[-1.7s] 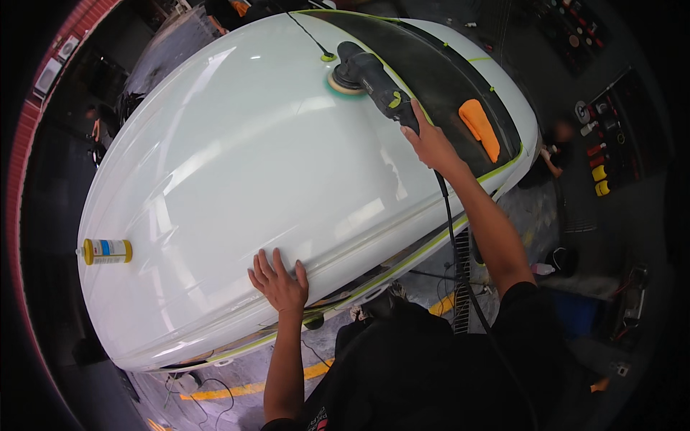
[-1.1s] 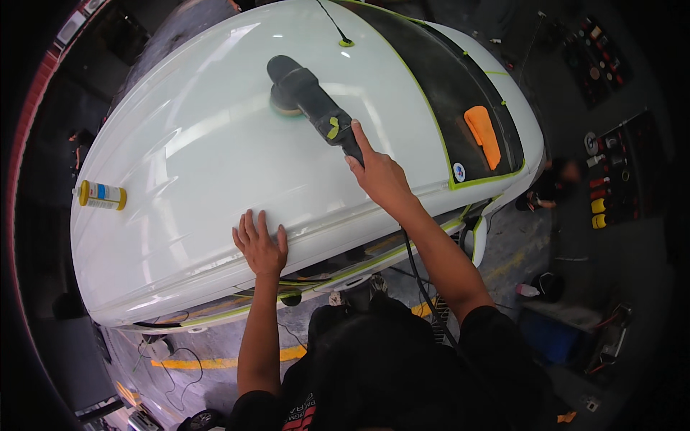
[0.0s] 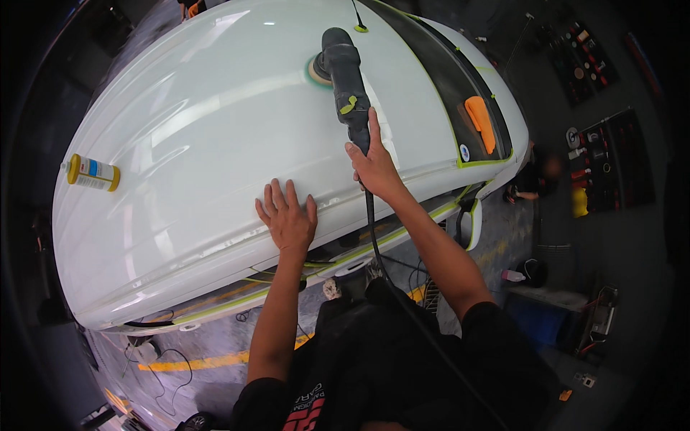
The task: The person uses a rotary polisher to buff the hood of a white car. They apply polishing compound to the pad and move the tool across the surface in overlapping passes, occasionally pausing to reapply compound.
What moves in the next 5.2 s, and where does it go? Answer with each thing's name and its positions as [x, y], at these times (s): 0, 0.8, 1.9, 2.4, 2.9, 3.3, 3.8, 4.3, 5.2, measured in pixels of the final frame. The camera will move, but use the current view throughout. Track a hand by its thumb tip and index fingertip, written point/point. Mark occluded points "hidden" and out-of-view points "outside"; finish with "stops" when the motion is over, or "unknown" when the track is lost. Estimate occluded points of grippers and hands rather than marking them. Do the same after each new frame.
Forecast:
black rotary polisher with green pad: [347, 88] [281, 102] [386, 87] [323, 87] [266, 107] [365, 96] [334, 104] [226, 140] [389, 109]
left hand: [308, 199]/[288, 183] [309, 202]/[286, 182] [304, 201]/[284, 184] [288, 180]/[273, 168] [244, 61]/[250, 57] [343, 46]/[349, 43] [316, 51]/[321, 49] [193, 91]/[200, 87] [374, 64]/[376, 61]
right hand: [348, 148]/[376, 112] [293, 167]/[312, 125] [392, 137]/[412, 114] [330, 147]/[354, 113] [303, 153]/[304, 127] [404, 141]/[394, 126] [374, 157]/[366, 139] [283, 189]/[274, 166] [421, 162]/[414, 146]

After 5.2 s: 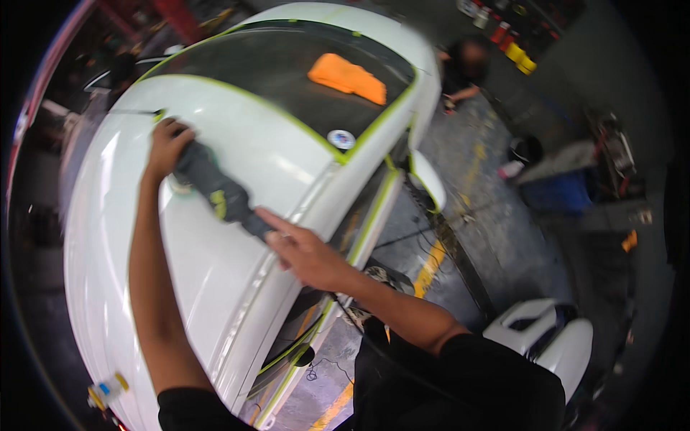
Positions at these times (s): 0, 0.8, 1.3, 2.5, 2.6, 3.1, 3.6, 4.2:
black rotary polisher with green pad: [216, 189] [156, 308] [157, 297] [163, 290] [158, 309] [163, 300] [229, 172] [250, 206]
left hand: [184, 144]/[185, 137] [119, 270]/[121, 262] [116, 253]/[121, 249] [132, 243]/[133, 239] [124, 272]/[126, 268] [123, 260]/[127, 257] [200, 123]/[202, 124] [227, 147]/[223, 143]
right hand: [266, 239]/[258, 213] [209, 352]/[195, 324] [227, 340]/[208, 307] [224, 339]/[209, 306] [218, 356]/[200, 326] [234, 346]/[212, 319] [293, 225]/[284, 196] [311, 284]/[305, 245]

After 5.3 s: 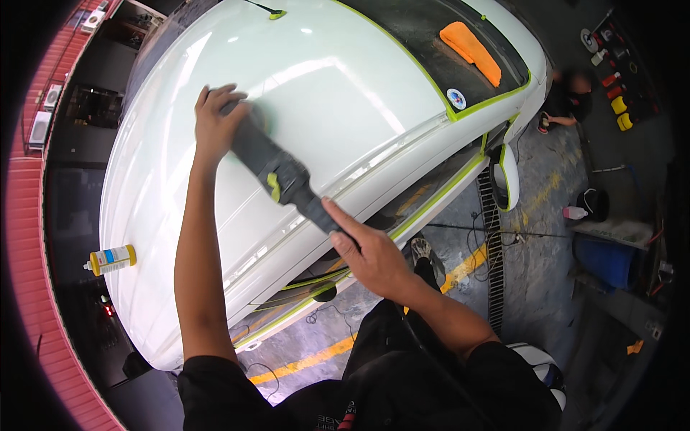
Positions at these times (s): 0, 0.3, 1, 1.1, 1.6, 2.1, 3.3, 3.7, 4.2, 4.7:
black rotary polisher with green pad: [272, 166] [340, 98] [285, 171] [271, 194] [235, 261] [231, 269] [200, 297] [182, 267] stops
left hand: [243, 108]/[247, 103] [320, 46]/[325, 45] [268, 110]/[266, 100] [248, 132]/[246, 121] [194, 220]/[187, 210] [214, 275]/[246, 244] [173, 287]/[184, 257] [160, 256]/[173, 238] stops
right hand: [334, 236]/[328, 197] [383, 169]/[383, 142] [318, 219]/[314, 229] [301, 243]/[300, 247] [276, 325]/[271, 297] [267, 337]/[261, 314] [276, 351]/[257, 317] [303, 318]/[309, 285] [458, 307]/[470, 301] [429, 301]/[442, 288]

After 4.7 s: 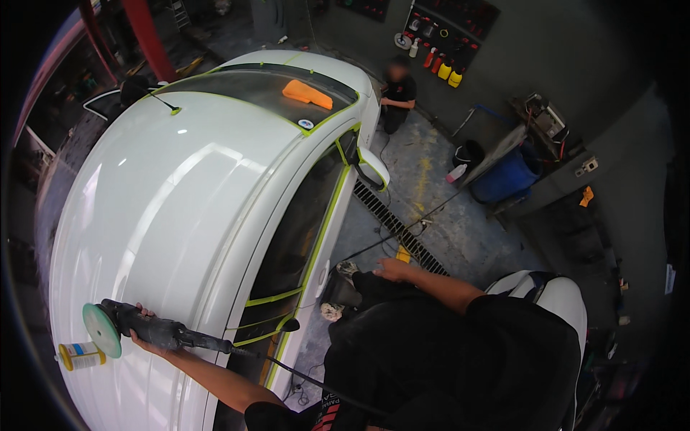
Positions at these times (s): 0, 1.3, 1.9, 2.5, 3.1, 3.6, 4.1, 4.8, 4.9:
black rotary polisher with green pad: [155, 331] [163, 324] [164, 310] [162, 292] [162, 292] [163, 312] [166, 307] stops
yellow polishing compound bottle: [82, 354] [82, 354] [82, 354] [84, 348] [76, 327] [56, 273] [60, 237] [56, 221] [56, 219]
left hand: [134, 325]/[139, 301] [136, 324]/[145, 299] [141, 307]/[149, 289] [136, 294]/[140, 281] [136, 296]/[139, 285] [138, 307]/[140, 296] [143, 302]/[141, 294] stops
right hand: [377, 272]/[382, 261] [373, 275]/[378, 265] [185, 300]/[166, 287] [88, 343]/[90, 359] [79, 311]/[63, 319] [49, 283]/[50, 269] [57, 262]/[58, 234] [53, 255]/[54, 216] [52, 254]/[55, 215]

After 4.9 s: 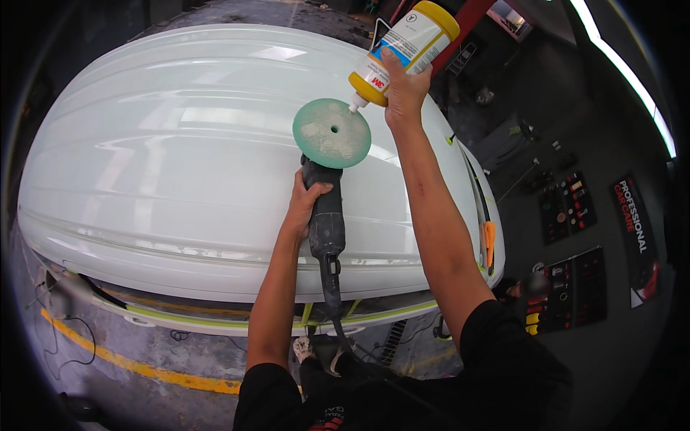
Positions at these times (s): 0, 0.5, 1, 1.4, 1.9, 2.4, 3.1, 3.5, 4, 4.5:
black rotary polisher with green pad: [326, 213] [327, 214] [330, 211] [332, 210] [336, 208] [335, 209] [309, 201] [318, 216] [448, 277] [496, 244]
yellow polishing compound bottle: [404, 53] [412, 58] [394, 70] [278, 44] [183, 114] [167, 126] stops
left hand: [327, 185]/[316, 170] [325, 184]/[315, 170] [326, 182]/[316, 169] [328, 180]/[315, 166] [333, 178]/[319, 165] [330, 177]/[318, 163] [308, 177]/[318, 176] [319, 185]/[338, 190] [457, 257]/[459, 263] [421, 263]/[419, 238]
right hand: [384, 50]/[409, 51] [395, 55]/[418, 53] [370, 69]/[402, 64] [265, 70]/[293, 11] [197, 108]/[171, 115] [185, 118]/[161, 127] [256, 272]/[265, 231] [360, 330]/[357, 305] [424, 351]/[409, 328] [480, 283]/[483, 275]

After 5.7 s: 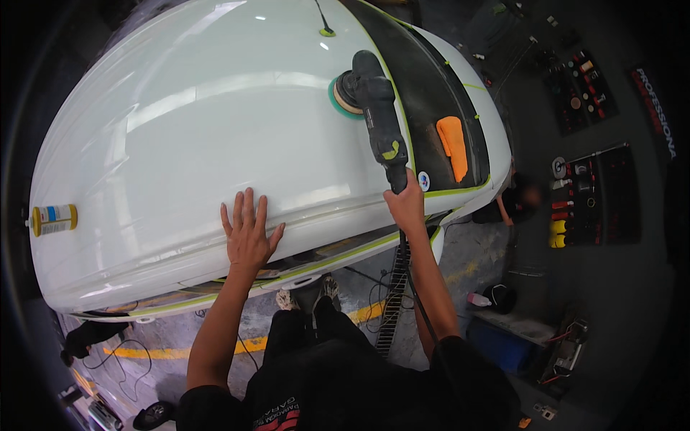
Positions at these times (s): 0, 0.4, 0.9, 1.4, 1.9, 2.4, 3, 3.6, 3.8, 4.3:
black rotary polisher with green pad: [381, 119] [319, 105] [310, 106] [312, 108] [286, 101] [245, 115] [296, 115] [215, 159] [298, 169] [399, 117]
left hand: [276, 226]/[260, 198] [282, 224]/[265, 198] [286, 223]/[267, 200] [232, 226]/[216, 202] [177, 232]/[157, 217] [169, 231]/[153, 217] [174, 231]/[156, 217] [204, 120]/[201, 97] [291, 131]/[289, 103] [275, 232]/[264, 203]
right hand: [387, 197]/[397, 176] [349, 178]/[358, 151] [319, 158]/[347, 124] [320, 169]/[341, 119] [285, 161]/[310, 111] [261, 175]/[271, 127] [290, 173]/[319, 130] [238, 222]/[241, 171] [301, 232]/[322, 187] [395, 160]/[415, 137]

